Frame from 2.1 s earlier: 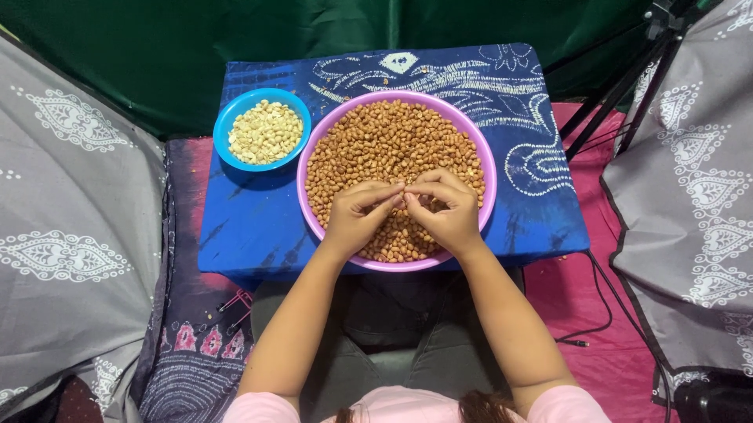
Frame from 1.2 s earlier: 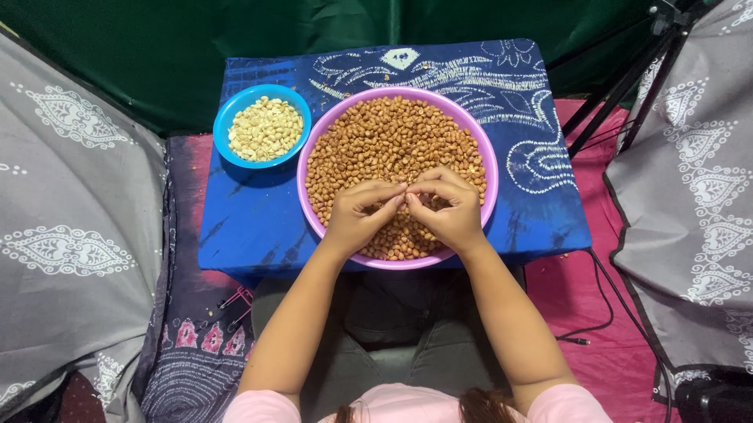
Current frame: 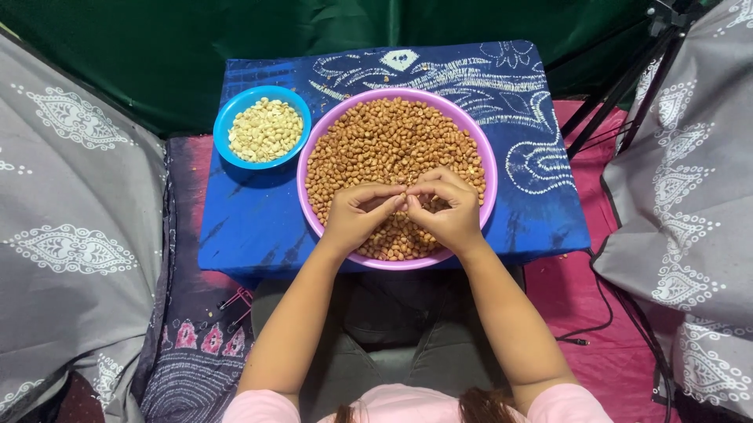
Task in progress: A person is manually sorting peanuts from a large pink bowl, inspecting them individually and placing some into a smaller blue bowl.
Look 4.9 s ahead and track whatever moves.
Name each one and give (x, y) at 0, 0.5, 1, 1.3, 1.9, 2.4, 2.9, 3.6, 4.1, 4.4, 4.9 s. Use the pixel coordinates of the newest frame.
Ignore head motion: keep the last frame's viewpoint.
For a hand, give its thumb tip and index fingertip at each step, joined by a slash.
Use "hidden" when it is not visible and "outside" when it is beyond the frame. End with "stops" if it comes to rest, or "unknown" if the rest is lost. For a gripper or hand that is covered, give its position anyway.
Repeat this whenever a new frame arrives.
right hand: (407, 196)/(409, 194) (409, 201)/(411, 203) (418, 191)/(420, 201) (413, 188)/(415, 188) (407, 195)/(408, 192) (407, 198)/(409, 197) (407, 200)/(409, 202) (410, 199)/(409, 199) (410, 201)/(410, 202) (410, 201)/(412, 204) (425, 190)/(417, 190)

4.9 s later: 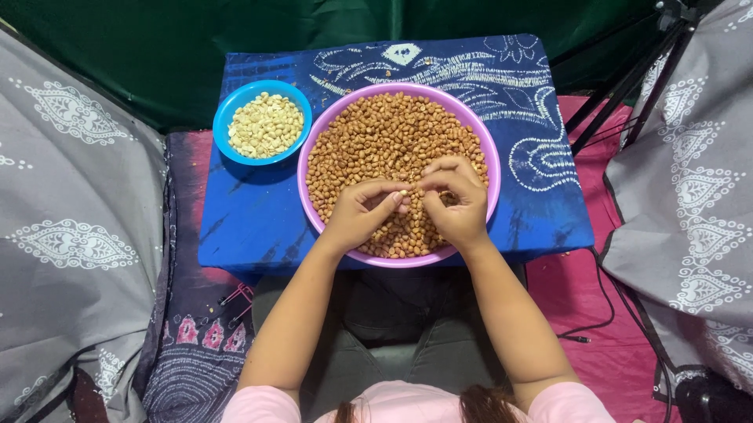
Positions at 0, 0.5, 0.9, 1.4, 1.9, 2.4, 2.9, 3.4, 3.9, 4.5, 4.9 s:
right hand: (427, 186)/(419, 186) (412, 188)/(412, 185) (410, 190)/(410, 188) (428, 186)/(416, 188) (411, 191)/(411, 191) (412, 190)/(412, 192) (410, 195)/(411, 195) (410, 194)/(409, 190) (409, 197)/(410, 200) (413, 197)/(411, 191) (404, 196)/(408, 188)

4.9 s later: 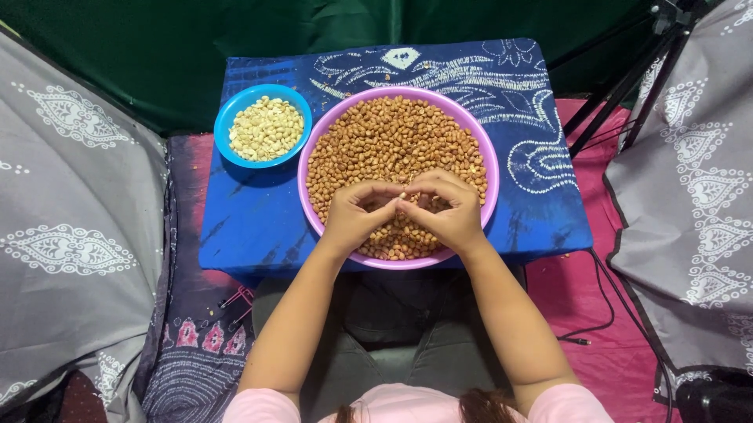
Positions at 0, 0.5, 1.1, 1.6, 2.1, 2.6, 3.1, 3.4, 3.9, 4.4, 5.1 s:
right hand: (401, 200)/(406, 192) (408, 191)/(406, 194) (418, 194)/(412, 200) (407, 194)/(407, 193) (409, 194)/(408, 195) (409, 193)/(408, 195) (405, 195)/(406, 190) (407, 190)/(405, 191) (410, 193)/(408, 198) (411, 189)/(408, 193) (405, 199)/(407, 195)

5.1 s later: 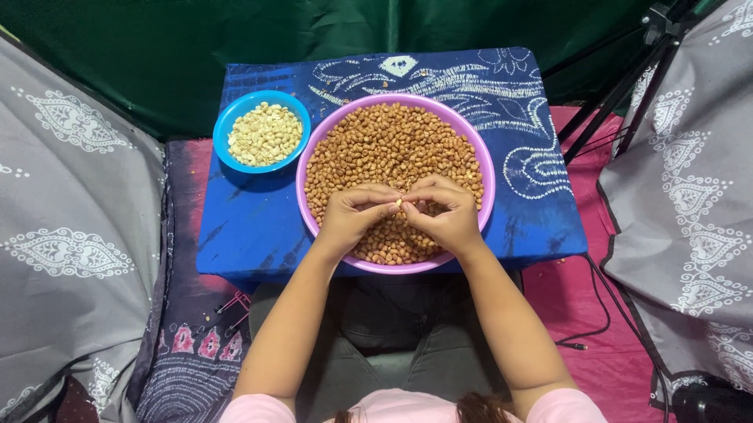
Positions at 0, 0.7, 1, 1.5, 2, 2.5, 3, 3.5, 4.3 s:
left hand: (396, 209)/(396, 197) (397, 212)/(396, 198) (398, 211)/(395, 199) (398, 210)/(396, 197) (400, 209)/(398, 195) (394, 203)/(398, 195) (390, 193)/(395, 193) (396, 205)/(397, 193) (391, 199)/(391, 192)

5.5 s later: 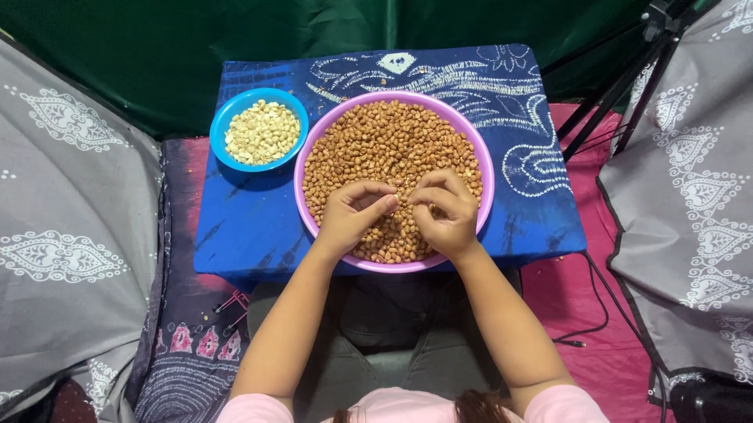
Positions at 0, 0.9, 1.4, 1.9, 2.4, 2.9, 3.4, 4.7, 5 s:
right hand: (420, 195)/(409, 200) (402, 200)/(403, 200) stops

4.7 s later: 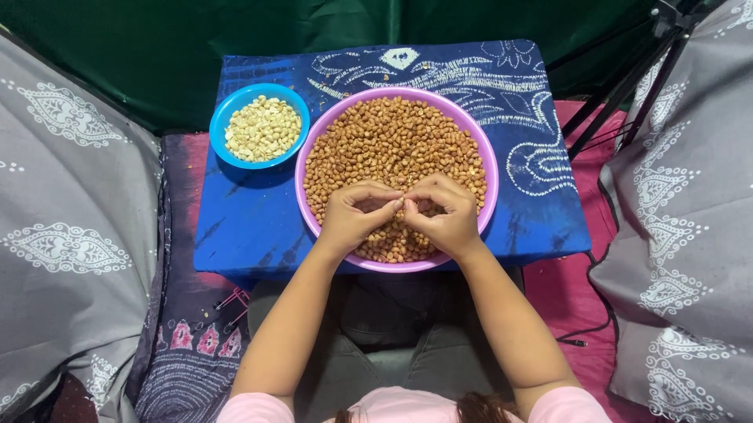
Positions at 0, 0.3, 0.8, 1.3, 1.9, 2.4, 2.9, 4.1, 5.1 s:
right hand: (408, 198)/(407, 202) (409, 197)/(408, 200) (406, 196)/(407, 195) (413, 191)/(409, 197) (405, 197)/(406, 195) (405, 197)/(404, 196) (409, 194)/(408, 197) (403, 198)/(405, 191) (402, 195)/(403, 184)

